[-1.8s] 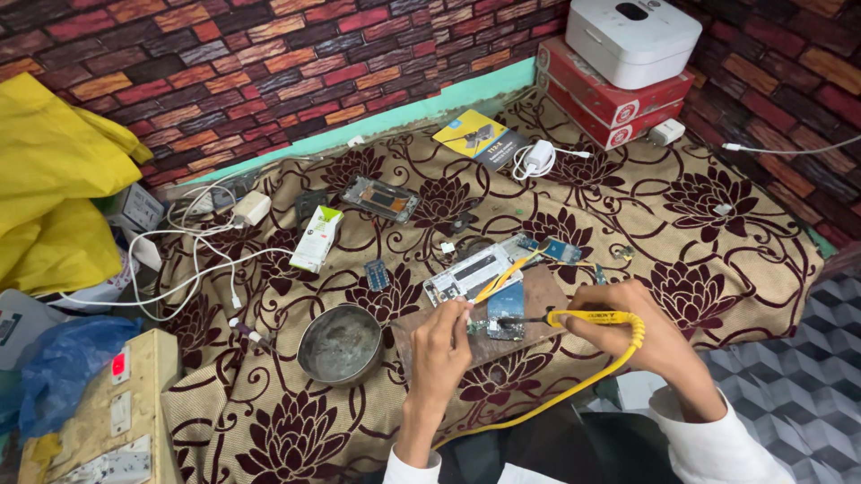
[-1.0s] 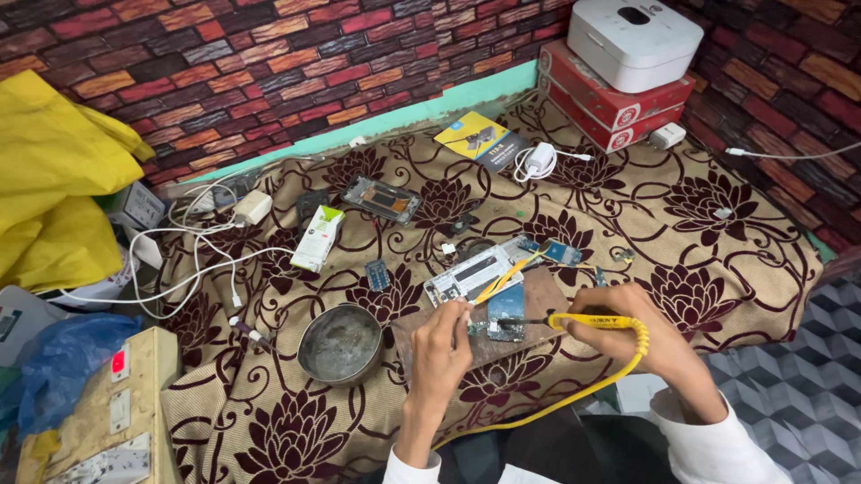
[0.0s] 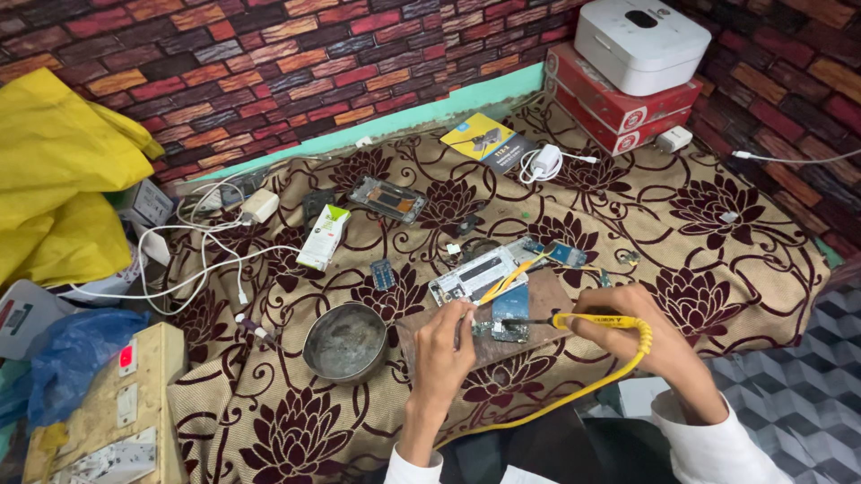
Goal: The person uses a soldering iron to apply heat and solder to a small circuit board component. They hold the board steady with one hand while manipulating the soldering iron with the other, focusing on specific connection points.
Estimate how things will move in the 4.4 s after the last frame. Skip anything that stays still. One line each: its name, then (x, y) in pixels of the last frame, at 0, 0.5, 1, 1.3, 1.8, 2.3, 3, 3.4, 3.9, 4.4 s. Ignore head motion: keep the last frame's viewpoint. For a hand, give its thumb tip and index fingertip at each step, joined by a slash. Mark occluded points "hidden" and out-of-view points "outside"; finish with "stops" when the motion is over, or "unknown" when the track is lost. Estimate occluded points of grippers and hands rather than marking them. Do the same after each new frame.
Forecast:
yellow soldering iron: (581, 320) (580, 320) (581, 321) (582, 317) (581, 321) (582, 318) (578, 322) (570, 329) (567, 327) (567, 337)
right hand: (576, 327)/(577, 321) (576, 326)/(579, 326) (576, 329)/(581, 326) (579, 323)/(585, 324) (580, 332)/(582, 329) (577, 322)/(589, 327) (566, 325)/(573, 316) (561, 331)/(567, 329) (558, 330)/(564, 332) (560, 347)/(562, 340)

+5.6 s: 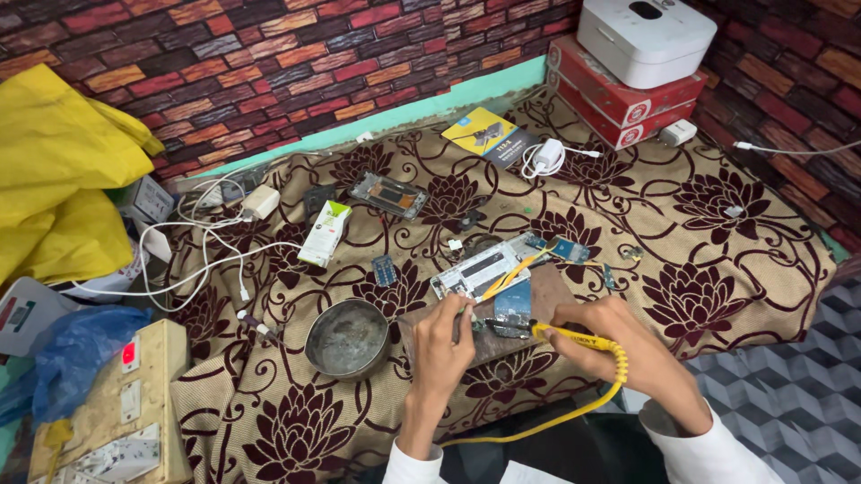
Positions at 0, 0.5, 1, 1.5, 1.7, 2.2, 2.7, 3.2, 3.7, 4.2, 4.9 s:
yellow soldering iron: (560, 335) (563, 334) (567, 325) (566, 330) (567, 330) (567, 325) (559, 334) (563, 342) (565, 328) (589, 312) (583, 318)
right hand: (550, 340)/(563, 342) (555, 339)/(563, 336) (558, 327)/(564, 331) (559, 335)/(560, 336) (560, 339)/(562, 336) (559, 325)/(568, 329) (550, 340)/(556, 336) (555, 353)/(563, 348) (559, 330)/(571, 335) (588, 310)/(589, 311) (581, 321)/(587, 325)

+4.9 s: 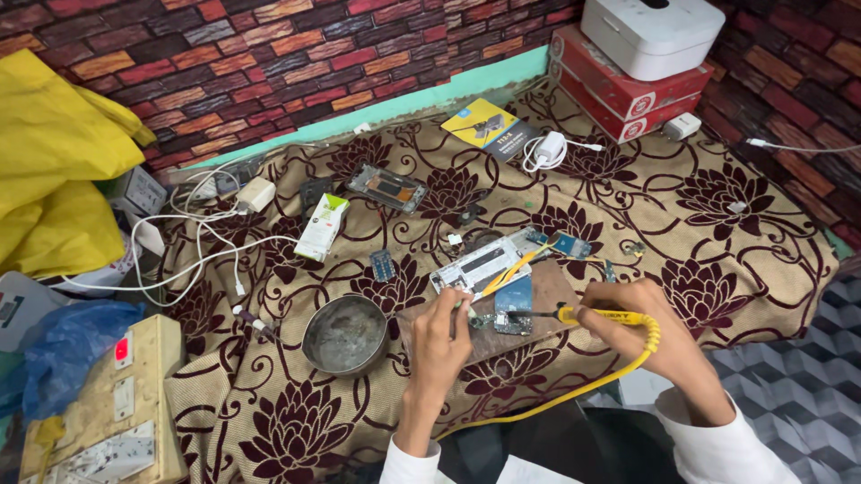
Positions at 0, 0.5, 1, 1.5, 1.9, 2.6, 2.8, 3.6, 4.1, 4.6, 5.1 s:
right hand: (583, 317)/(589, 321) (576, 329)/(579, 313) (576, 322)/(583, 324) (574, 322)/(583, 321) (573, 325)/(582, 326) (575, 341)/(574, 327) (574, 325)/(589, 328) (576, 339)/(575, 319) (580, 319)/(589, 321) (573, 333)/(573, 322) (575, 325)/(577, 321)

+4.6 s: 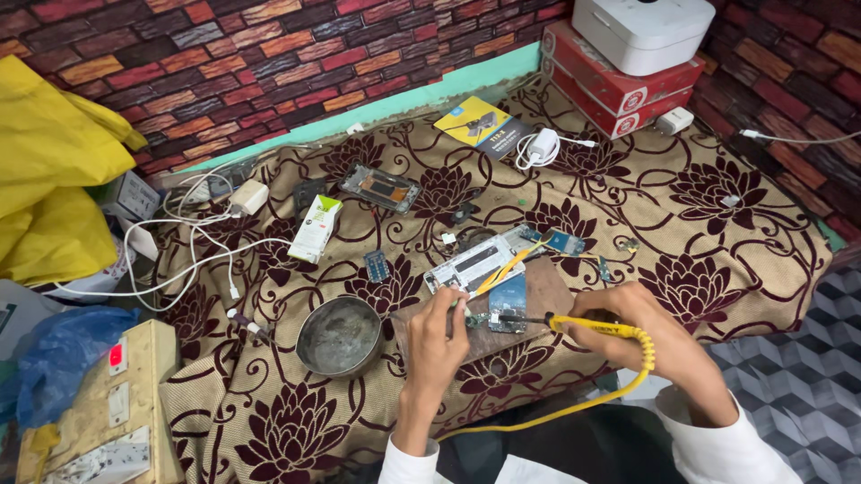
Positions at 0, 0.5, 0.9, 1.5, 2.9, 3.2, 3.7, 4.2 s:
right hand: (571, 332)/(571, 321) (573, 323)/(576, 320) (568, 330)/(571, 320) (570, 325)/(576, 324) (574, 314)/(583, 319) (574, 318)/(584, 323) (571, 322)/(580, 324) (571, 326)/(576, 325)

